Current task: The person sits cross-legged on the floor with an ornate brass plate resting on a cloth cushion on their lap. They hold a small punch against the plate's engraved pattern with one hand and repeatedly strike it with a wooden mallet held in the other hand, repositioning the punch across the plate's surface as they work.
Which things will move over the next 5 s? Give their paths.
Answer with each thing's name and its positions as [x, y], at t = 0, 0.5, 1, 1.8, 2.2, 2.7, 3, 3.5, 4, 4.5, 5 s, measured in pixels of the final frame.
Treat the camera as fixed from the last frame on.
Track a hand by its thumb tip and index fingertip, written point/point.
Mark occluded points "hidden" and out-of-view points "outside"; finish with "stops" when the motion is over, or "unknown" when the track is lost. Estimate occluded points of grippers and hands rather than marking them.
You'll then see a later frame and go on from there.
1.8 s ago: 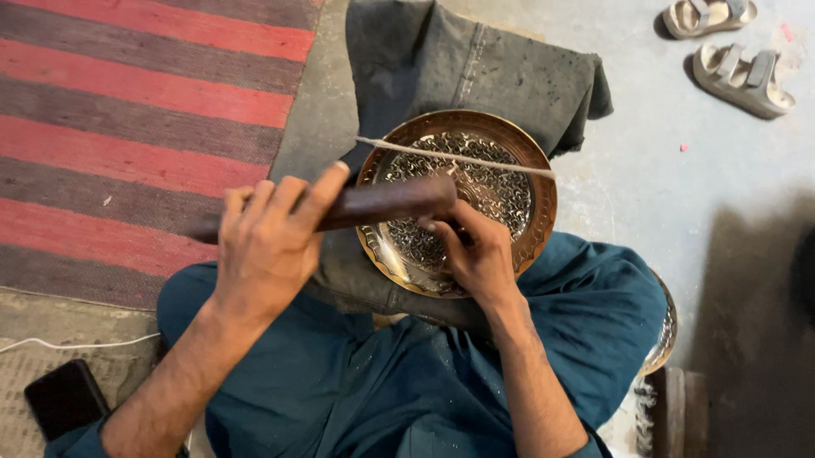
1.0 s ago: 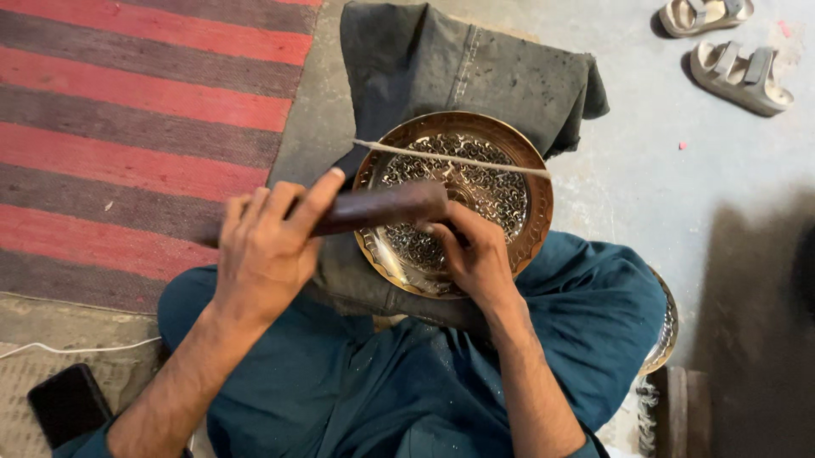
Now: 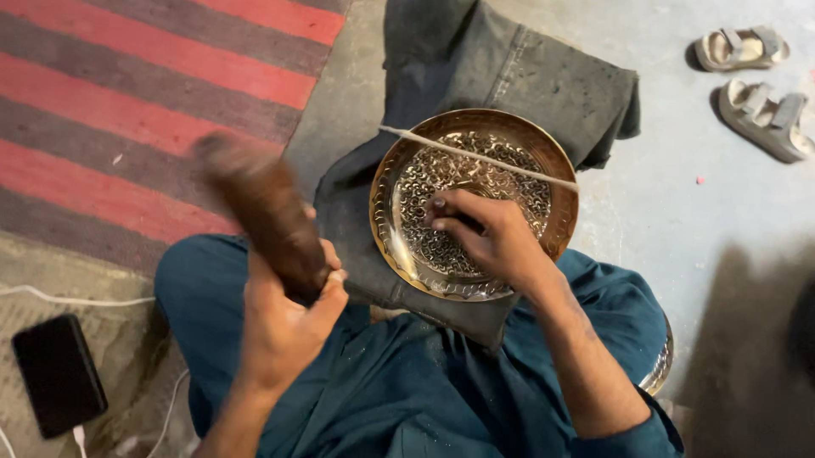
dark wooden mallet stick: [280, 235] [323, 255] [333, 256] [322, 241] [307, 241] [326, 250] [316, 250] [316, 266] [331, 259] [328, 245] [332, 248]
small metal punch with red tip: [436, 207] [430, 213] [426, 214] [420, 216] stops
left hand: [336, 278]/[306, 222] [318, 294]/[302, 233] [328, 284]/[326, 220] [323, 273]/[304, 215] [317, 268]/[285, 211] [319, 276]/[316, 223] [307, 275]/[308, 220] [337, 303]/[315, 259] [327, 289]/[325, 230] [323, 271]/[306, 214] [323, 273]/[320, 220]
right hand: [438, 226]/[433, 203] [433, 229]/[427, 204] [428, 234]/[419, 210] [426, 234]/[418, 213] [424, 235]/[415, 213] [420, 236]/[411, 215] [419, 232]/[407, 211] [425, 238]/[415, 214] stops

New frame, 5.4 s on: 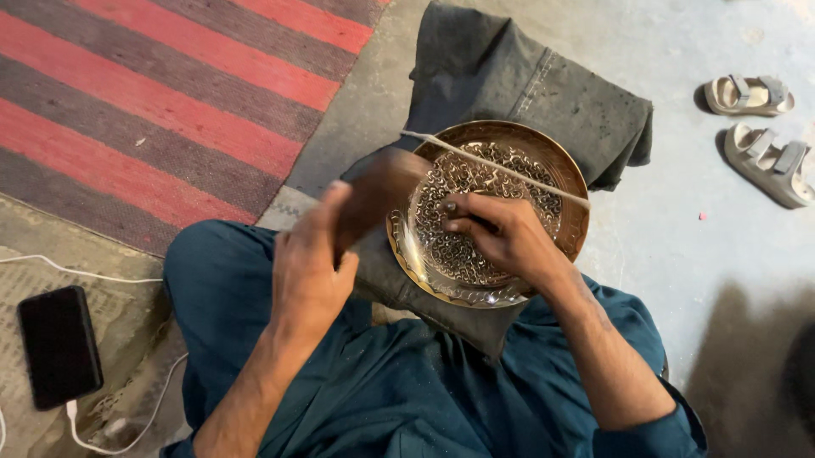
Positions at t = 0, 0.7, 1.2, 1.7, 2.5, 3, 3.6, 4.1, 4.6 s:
dark wooden mallet stick: [353, 219] [349, 230] [338, 230] [347, 226] [308, 278] [330, 346] [333, 304] [345, 267] [359, 254]
small metal punch with red tip: [450, 209] [447, 208] [445, 208] [441, 215] [547, 187] [494, 233] [443, 224] stops
left hand: [353, 251]/[336, 187] [338, 252]/[351, 193] [328, 257]/[336, 196] [347, 257]/[332, 190] [318, 310]/[302, 254] [340, 373]/[331, 314] [349, 336]/[327, 289] [340, 297]/[334, 237] [344, 278]/[345, 215]
right hand: [452, 228]/[449, 210] [452, 230]/[445, 209] [447, 226]/[441, 201] [447, 232]/[438, 209] [541, 194]/[546, 175] [489, 244]/[489, 222] [444, 240]/[439, 218] stops

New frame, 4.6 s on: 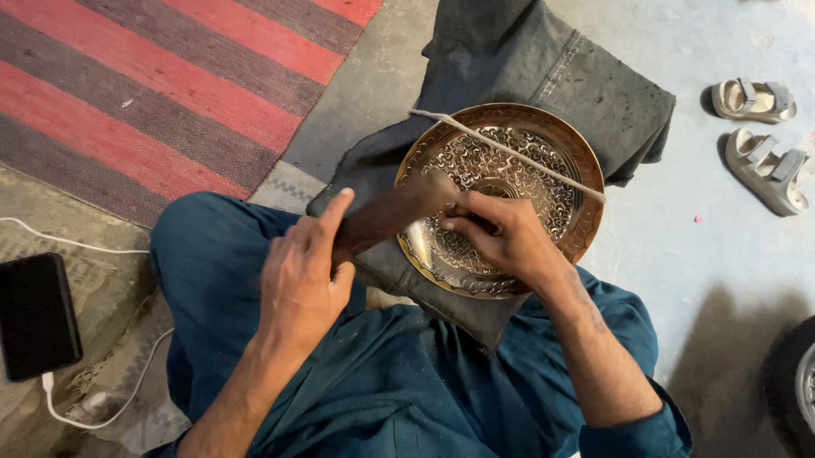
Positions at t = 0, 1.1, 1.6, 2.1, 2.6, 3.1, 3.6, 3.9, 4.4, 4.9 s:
dark wooden mallet stick: [357, 233] [349, 219] [351, 230] [336, 224] [346, 244] [350, 225] [356, 223] [342, 228] [362, 214] [356, 223]
small metal punch with red tip: [450, 210] [447, 212] [446, 211] [446, 210] [467, 210] [457, 213] [463, 211] stops
left hand: [339, 258]/[344, 188] [347, 249]/[335, 180] [335, 247]/[352, 193] [326, 253]/[340, 191] [344, 278]/[341, 218] [345, 259]/[341, 187] [339, 245]/[361, 180] [337, 258]/[339, 188] [358, 250]/[352, 170] [340, 234]/[373, 182]
right hand: [451, 226]/[447, 205] [452, 228]/[445, 206] [451, 228]/[443, 207] [451, 230]/[445, 206] [460, 224]/[461, 203] [456, 226]/[456, 203] [459, 226]/[456, 200] [462, 224]/[464, 204] [462, 226]/[465, 205] [459, 230]/[461, 212]

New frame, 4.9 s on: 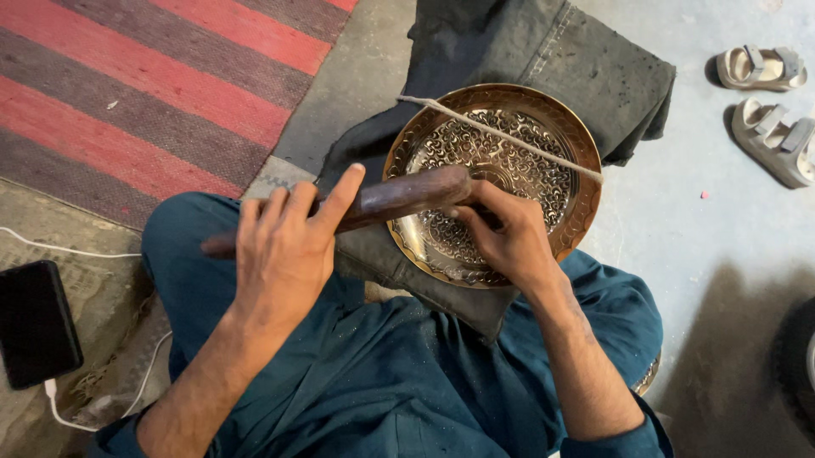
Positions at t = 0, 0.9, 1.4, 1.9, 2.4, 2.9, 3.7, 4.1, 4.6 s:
dark wooden mallet stick: [341, 212] [353, 191] [347, 180] [326, 201] [221, 246] [319, 227] [347, 198] [352, 189] [345, 192]
small metal punch with red tip: [456, 196] [454, 194] [451, 194] [477, 183] [459, 190] [458, 195] stops
left hand: [326, 224]/[355, 167] [333, 216]/[344, 149] [336, 221]/[321, 142] [311, 236]/[312, 169] [351, 263]/[317, 212] [326, 262]/[329, 182] [338, 223]/[361, 149] [348, 221]/[354, 142] [327, 200]/[363, 147]
right hand: [452, 214]/[454, 195] [451, 209]/[451, 185] [453, 210]/[451, 183] [485, 191]/[483, 170] [452, 207]/[452, 184] [453, 209]/[453, 189] [455, 211]/[455, 193] stops

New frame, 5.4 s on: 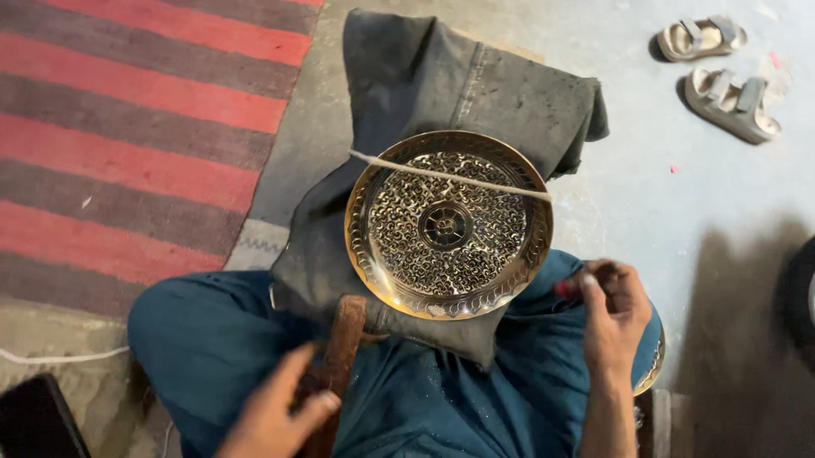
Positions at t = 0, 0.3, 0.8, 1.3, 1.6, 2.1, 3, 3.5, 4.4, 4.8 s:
dark wooden mallet stick: [334, 384] [322, 367] [322, 367] [322, 367] [322, 367] [322, 367] [322, 367] [322, 367] hidden hidden
ornate engraved brass plate: [447, 225] [447, 225] [447, 225] [447, 225] [447, 225] [441, 270] [418, 271] [414, 284] [427, 317] [427, 325]
grey-white cord: [451, 177] [451, 177] [451, 177] [451, 177] [451, 177] [437, 220] [432, 251] [426, 269] [424, 297] [424, 297]
left hand: [327, 389]/[309, 339] [198, 282]/[168, 255] [255, 317]/[255, 294] [220, 275]/[223, 265] [279, 267]/[279, 249] [327, 261]/[324, 246] [341, 188]/[346, 211] [365, 314]/[303, 233] [431, 443]/[432, 394] [418, 408]/[419, 366]
right hand: [589, 279]/[589, 272] [586, 276]/[597, 267] [506, 286]/[499, 254] [503, 359]/[495, 340] [565, 232]/[577, 263] [521, 238]/[514, 230] [546, 256]/[528, 276] [536, 297]/[526, 281] [508, 293]/[511, 276] [511, 290]/[507, 287]

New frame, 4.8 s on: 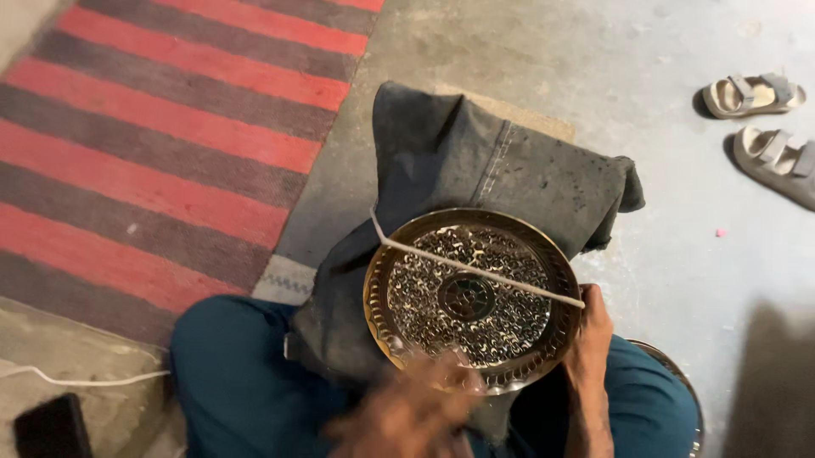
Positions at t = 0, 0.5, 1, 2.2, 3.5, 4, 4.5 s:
dark wooden mallet stick: hidden [467, 414] hidden [294, 394] [311, 323] [323, 319] [328, 319]
small metal punch with red tip: hidden [634, 310] [503, 305] [452, 315] [443, 314] [441, 314] [434, 316]
left hand: [451, 406]/[455, 354] [474, 402]/[475, 372] [372, 387]/[380, 360] [318, 404]/[303, 348] [310, 343]/[340, 271] [320, 344]/[358, 262] [309, 311]/[367, 268]
right hand: [568, 284]/[563, 280] [656, 289]/[656, 274] [504, 318]/[502, 296] [440, 323]/[441, 310] [436, 324]/[436, 308] [432, 325]/[435, 304] [427, 327]/[431, 310]

